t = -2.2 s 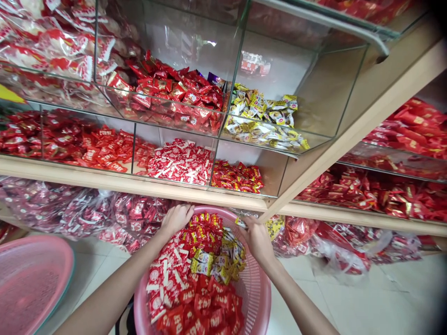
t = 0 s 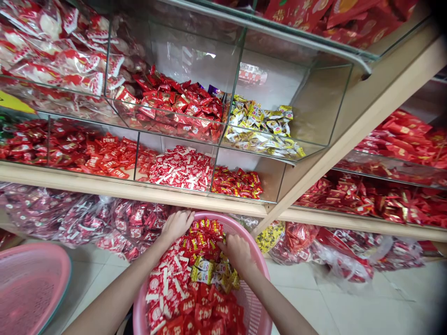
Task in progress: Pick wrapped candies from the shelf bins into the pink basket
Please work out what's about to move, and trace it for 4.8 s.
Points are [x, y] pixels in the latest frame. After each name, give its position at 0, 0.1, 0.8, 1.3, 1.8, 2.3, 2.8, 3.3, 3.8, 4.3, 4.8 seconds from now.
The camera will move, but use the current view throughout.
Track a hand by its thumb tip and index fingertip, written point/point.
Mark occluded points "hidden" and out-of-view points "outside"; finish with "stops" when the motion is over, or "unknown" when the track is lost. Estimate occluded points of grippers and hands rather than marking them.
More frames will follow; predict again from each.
pink plastic basket of candies: [202, 292] [202, 292] [208, 254] [207, 240] [207, 238] [208, 232] stops
right hand: [222, 242]/[228, 244] [221, 244]/[228, 245] [279, 137]/[275, 148] [244, 118]/[251, 125] [241, 119]/[242, 122] [232, 107]/[242, 115] [246, 127]/[249, 126] [245, 130]/[240, 120] [249, 130]/[248, 119] [244, 128]/[244, 119] [240, 126]/[241, 122]

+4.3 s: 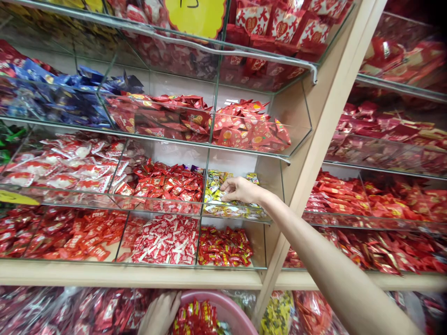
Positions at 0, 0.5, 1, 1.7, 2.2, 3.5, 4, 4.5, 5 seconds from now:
pink plastic basket of candies: [200, 321] [200, 322] [200, 327] outside outside outside outside outside outside
bunch of yellow and white wrapped candies: [221, 193] [220, 193] [218, 195] [244, 188] outside outside outside outside hidden
right hand: [222, 201]/[222, 192] [219, 200]/[220, 195] [215, 203]/[220, 200] [240, 199]/[241, 190] outside/[221, 331] outside outside outside outside

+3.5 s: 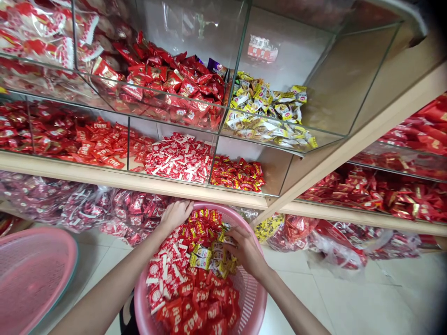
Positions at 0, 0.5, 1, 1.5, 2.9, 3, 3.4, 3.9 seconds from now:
pink plastic basket of candies: [200, 280] [200, 280] [200, 281] [201, 281] [206, 245] [205, 241] [205, 233] [205, 227]
bunch of yellow and white wrapped candies: [227, 238] [223, 245] [223, 251] hidden hidden hidden hidden hidden
right hand: [225, 244]/[223, 237] [218, 262]/[217, 253] [223, 254]/[222, 245] [218, 272]/[217, 257] [295, 99]/[288, 94] [281, 104]/[278, 105] [275, 133]/[272, 126] [280, 120]/[279, 119]

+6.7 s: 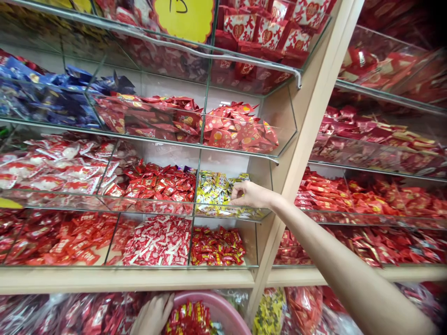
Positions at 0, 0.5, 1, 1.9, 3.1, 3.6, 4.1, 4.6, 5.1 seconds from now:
pink plastic basket of candies: [193, 321] [193, 321] [193, 322] outside outside outside outside outside outside
bunch of yellow and white wrapped candies: hidden [229, 196] [230, 195] [234, 184] outside outside outside outside outside
left hand: [167, 303]/[175, 296] [167, 303]/[175, 296] [169, 299]/[173, 297] [171, 297]/[172, 300] [176, 296]/[172, 304] stops
right hand: [229, 204]/[235, 202] [230, 210]/[231, 200] [230, 198]/[231, 197] [231, 190]/[230, 180] outside/[216, 328] outside/[219, 321] outside outside outside

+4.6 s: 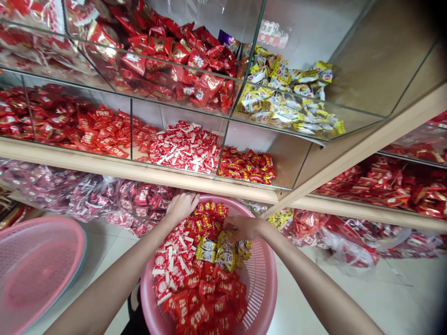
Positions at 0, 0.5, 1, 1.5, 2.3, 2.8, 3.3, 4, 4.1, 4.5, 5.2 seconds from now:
right hand: [233, 242]/[223, 234] [235, 231]/[233, 225] [208, 249]/[206, 242] [211, 240]/[209, 237] [226, 247]/[226, 248] [226, 242]/[224, 246] [218, 265]/[224, 251] [229, 245]/[235, 240] [229, 246]/[235, 243] [231, 242]/[235, 240] [233, 225]/[240, 229]

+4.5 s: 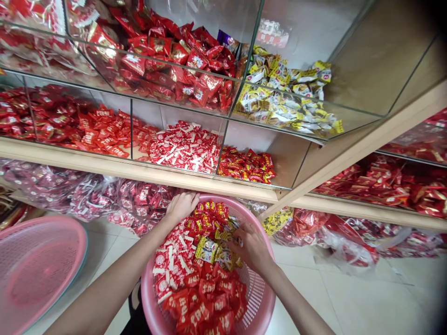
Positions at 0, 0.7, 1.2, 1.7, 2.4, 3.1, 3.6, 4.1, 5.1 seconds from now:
pink plastic basket of candies: [208, 273] [207, 272] [208, 271] [207, 272] [207, 271] [207, 271] [207, 271] [207, 272] [211, 231]
right hand: [230, 241]/[235, 239] [233, 224]/[239, 228] [243, 219]/[241, 221] [244, 220]/[244, 221] [237, 224]/[237, 225] [232, 228]/[227, 229] [220, 237]/[220, 235] [219, 247]/[220, 237] [327, 85]/[316, 81]

